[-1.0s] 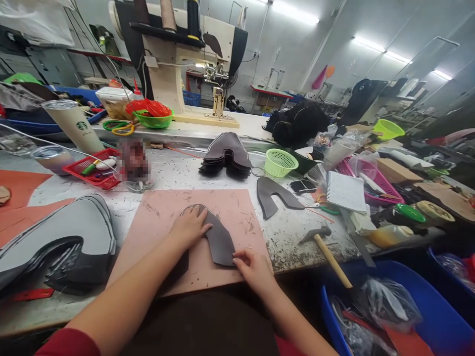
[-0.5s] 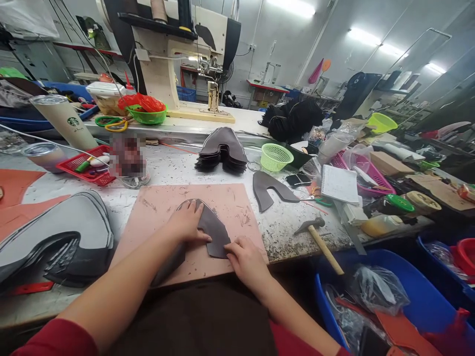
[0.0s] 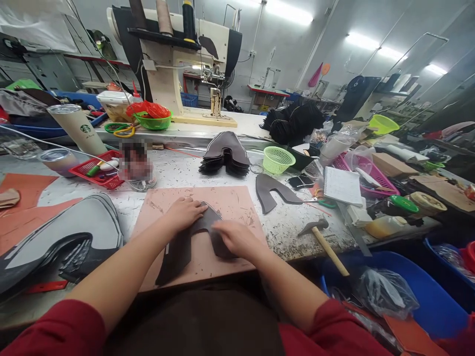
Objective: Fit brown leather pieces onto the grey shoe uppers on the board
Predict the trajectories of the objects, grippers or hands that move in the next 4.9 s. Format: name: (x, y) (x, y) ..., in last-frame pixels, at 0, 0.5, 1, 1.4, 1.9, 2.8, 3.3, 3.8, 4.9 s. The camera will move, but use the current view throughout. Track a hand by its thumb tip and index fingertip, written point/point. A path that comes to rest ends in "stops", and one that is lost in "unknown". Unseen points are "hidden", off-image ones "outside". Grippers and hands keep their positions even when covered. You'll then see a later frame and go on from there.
dark brown U-shaped leather piece: (206, 220) (199, 226) (183, 227) (172, 244) (195, 247) (203, 242) (186, 252) (175, 230) (180, 231)
grey shoe upper: hidden (190, 248) (190, 254) (190, 259) (180, 259) (161, 258) (161, 258) (162, 258) hidden
left hand: (201, 215)/(207, 209) (194, 215)/(191, 207) (210, 250)/(216, 236) (162, 227)/(168, 230) (207, 263)/(197, 232) (209, 260)/(201, 232) (187, 246)/(186, 230) (214, 272)/(206, 237) (222, 233)/(221, 235)
right hand: (222, 234)/(208, 229) (218, 248)/(214, 237) (227, 239)/(218, 228) (201, 293)/(198, 263) (207, 241)/(205, 246) (222, 223)/(219, 222) (197, 250)/(197, 242) (210, 236)/(217, 241) (233, 219)/(233, 211)

